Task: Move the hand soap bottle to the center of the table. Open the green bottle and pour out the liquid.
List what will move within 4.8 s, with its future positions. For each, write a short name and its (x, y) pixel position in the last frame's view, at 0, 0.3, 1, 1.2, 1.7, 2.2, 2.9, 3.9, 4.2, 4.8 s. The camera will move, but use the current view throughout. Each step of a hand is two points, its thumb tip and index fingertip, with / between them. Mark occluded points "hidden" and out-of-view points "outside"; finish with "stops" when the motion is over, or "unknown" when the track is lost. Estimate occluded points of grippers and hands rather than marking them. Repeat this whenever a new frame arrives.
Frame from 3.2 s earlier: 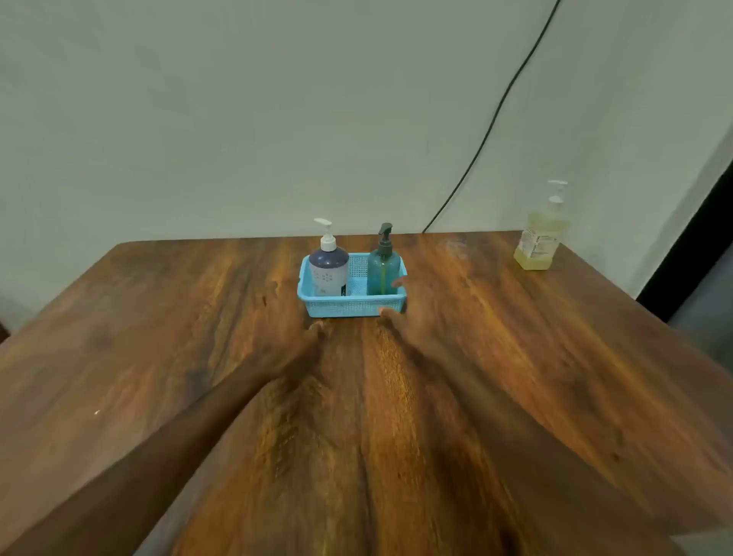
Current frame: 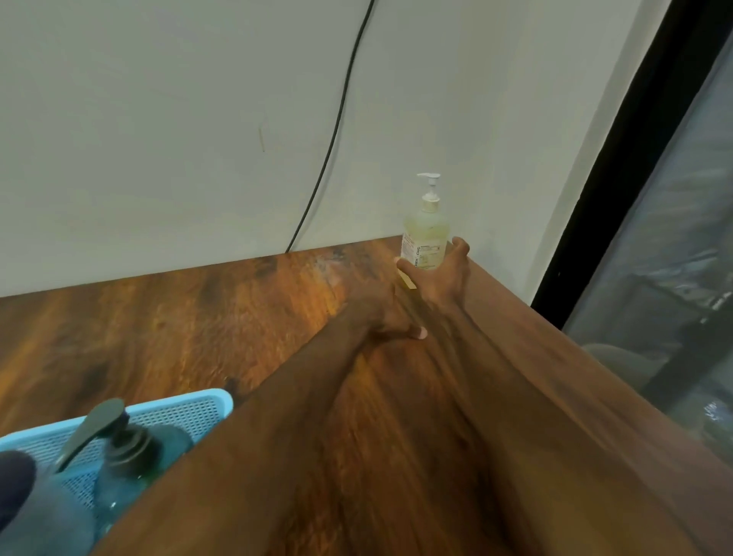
translucent white soap bottle: (424, 243) (425, 246) (431, 337) (412, 427) outside outside outside stops
white pump with tube: (431, 194) (432, 195) (446, 253) (425, 315) (308, 453) (334, 462) (326, 530) stops
right hand: (398, 259)/(451, 240) (404, 255)/(442, 241) (390, 360)/(457, 317) (360, 458)/(443, 388) outside/(350, 520) outside/(369, 543) outside outside/(172, 491) outside/(178, 489) (75, 516)/(166, 418)

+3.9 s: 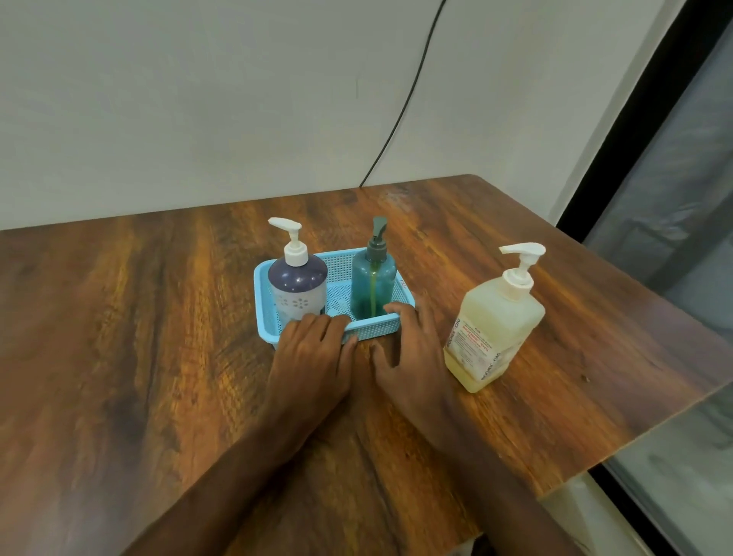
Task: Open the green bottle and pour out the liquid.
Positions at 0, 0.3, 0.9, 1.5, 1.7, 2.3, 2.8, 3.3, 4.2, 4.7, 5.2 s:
green bottle: (372, 284) (372, 284) (372, 284) (391, 338) (386, 364) (350, 366) stops
dark green pump with yellow tube: (377, 246) (377, 246) (377, 246) (400, 295) (390, 327) (352, 332) stops
left hand: (351, 342)/(341, 324) (349, 344)/(341, 323) (336, 336)/(329, 319) (338, 335)/(331, 301) (356, 367)/(355, 312) (368, 393)/(351, 328) (371, 391)/(355, 329) (373, 392)/(360, 328) stops
right hand: (371, 342)/(385, 298) (370, 347)/(382, 301) (361, 292)/(400, 246) (357, 342)/(394, 290) (353, 374)/(389, 317) (331, 384)/(369, 317) (334, 340)/(353, 312) (329, 340)/(358, 305) (334, 345)/(363, 296) (336, 350)/(371, 292) (335, 342)/(369, 291)

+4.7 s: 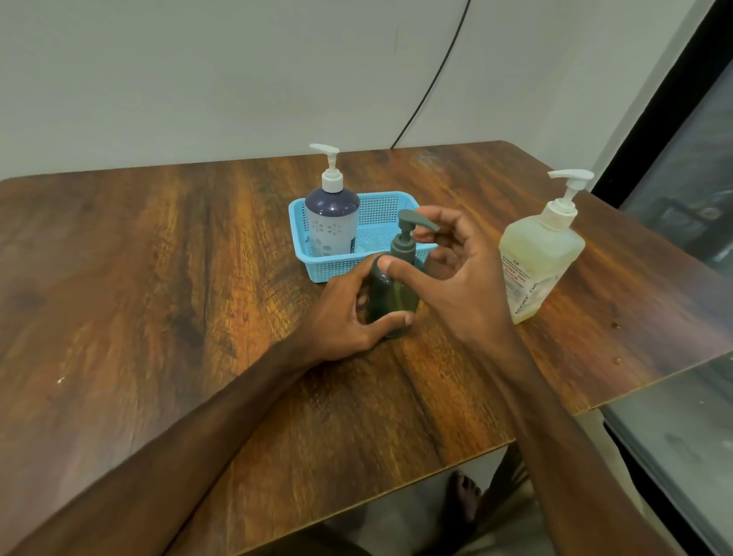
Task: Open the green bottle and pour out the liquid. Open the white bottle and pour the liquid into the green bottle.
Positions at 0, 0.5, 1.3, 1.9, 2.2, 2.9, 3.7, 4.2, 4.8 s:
green bottle: (393, 295) (393, 293) (391, 294) (393, 290) (392, 291) (392, 291) (406, 288) stops
dark green pump with yellow tube: (403, 243) (404, 241) (403, 242) (458, 126) (475, 141) (437, 294) (446, 348) stops
left hand: (409, 311)/(399, 257) (409, 311)/(404, 256) (409, 311)/(399, 257) (409, 312)/(400, 252) (411, 313)/(400, 252) (412, 314)/(394, 252) (437, 298)/(419, 249) (545, 307)/(516, 219) (556, 286)/(528, 213)
right hand: (386, 262)/(419, 213) (386, 255)/(417, 214) (393, 262)/(409, 213) (462, 111)/(483, 92) (469, 103)/(486, 100) (423, 280)/(441, 274) (525, 275)/(533, 268) (519, 263)/(574, 234) (542, 214)/(569, 200)

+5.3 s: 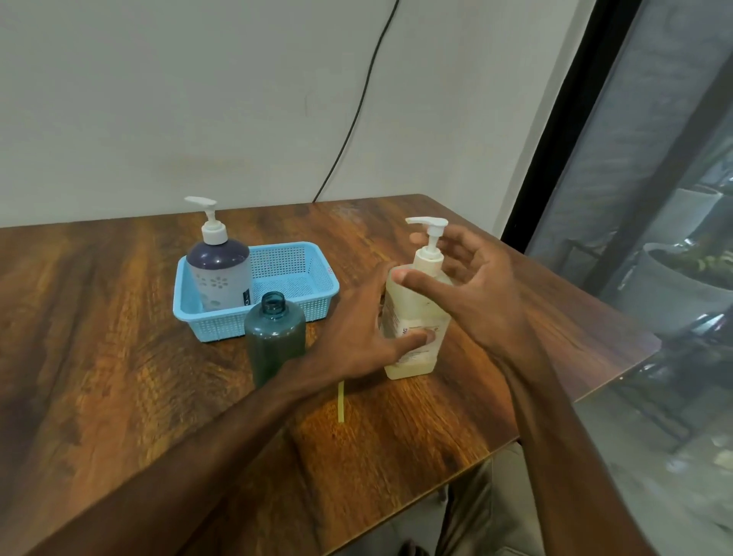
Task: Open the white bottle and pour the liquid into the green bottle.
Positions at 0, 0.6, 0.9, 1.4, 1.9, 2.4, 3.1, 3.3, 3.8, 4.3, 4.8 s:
white pump with tube: (429, 253) (427, 253) (429, 253) (427, 250) (427, 251) (428, 250) (477, 116) (496, 53) (453, 311) (447, 338) hidden
left hand: (434, 330)/(409, 263) (432, 333)/(407, 264) (432, 335)/(407, 266) (432, 334)/(406, 265) (432, 333)/(408, 266) (433, 333)/(406, 265) (432, 334)/(408, 264) (430, 334)/(406, 265) (429, 335)/(405, 264) (430, 337)/(405, 264) (416, 341)/(381, 257)
right hand: (398, 275)/(422, 230) (418, 264)/(445, 225) (408, 268)/(435, 236) (425, 266)/(443, 226) (415, 269)/(439, 229) (423, 265)/(442, 224) (478, 94)/(501, 77) (501, 5)/(521, 1) (445, 288)/(445, 287) (443, 305)/(439, 303) (387, 348)/(427, 293)

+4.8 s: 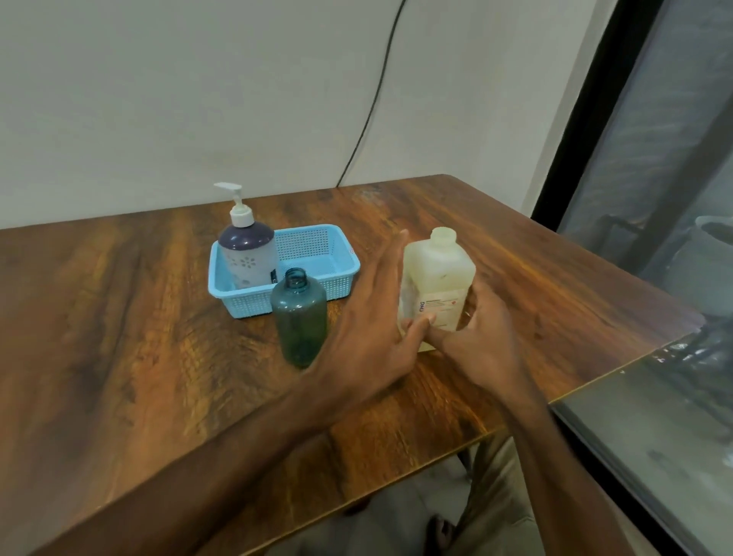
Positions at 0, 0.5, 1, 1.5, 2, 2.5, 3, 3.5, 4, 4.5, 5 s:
translucent white soap bottle: (435, 289) (436, 291) (439, 308) (441, 314) (439, 310) (436, 305) (434, 294) (428, 289) (420, 279) stops
green bottle: (300, 319) (300, 319) (346, 305) (350, 309) (346, 315) (345, 317) (344, 316) (344, 316) (343, 311) stops
left hand: (436, 312)/(401, 231) (334, 325)/(269, 259) (379, 320)/(355, 263) (381, 335)/(370, 267) (373, 341)/(370, 270) (368, 344)/(362, 274) (365, 337)/(355, 272) (367, 336)/(356, 271) (363, 330)/(350, 268) stops
right hand: (409, 321)/(449, 268) (402, 300)/(445, 258) (409, 332)/(443, 273) (415, 355)/(439, 279) (418, 361)/(432, 281) (421, 352)/(434, 270) (425, 345)/(434, 272) (417, 330)/(423, 255) (414, 320)/(411, 241) (419, 317)/(419, 243) (421, 319)/(420, 242)

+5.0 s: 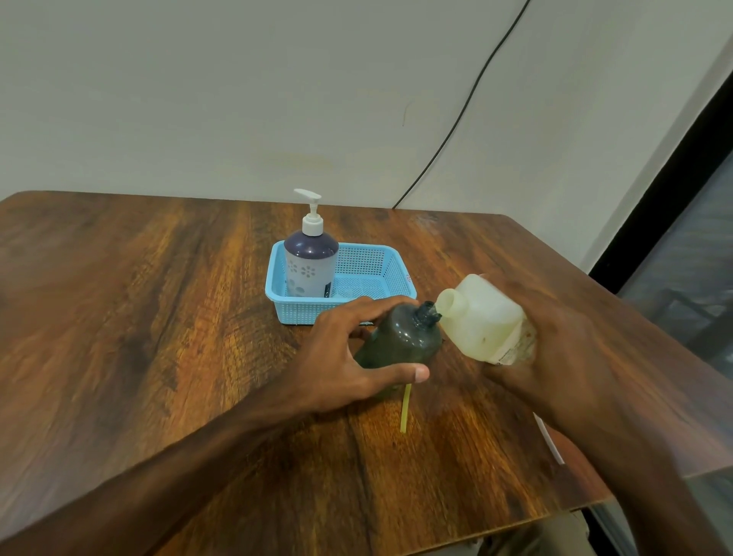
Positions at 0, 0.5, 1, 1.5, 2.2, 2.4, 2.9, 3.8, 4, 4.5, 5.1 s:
translucent white soap bottle: (487, 322) (484, 321) (484, 317) (484, 315) (482, 314) (482, 313) (480, 310) stops
right hand: (477, 369)/(491, 288) (477, 368)/(486, 283) (478, 364)/(485, 283) (476, 357)/(483, 275) (477, 358)/(482, 279) (478, 359)/(482, 279) (478, 353)/(481, 276) (478, 350)/(478, 269) stops

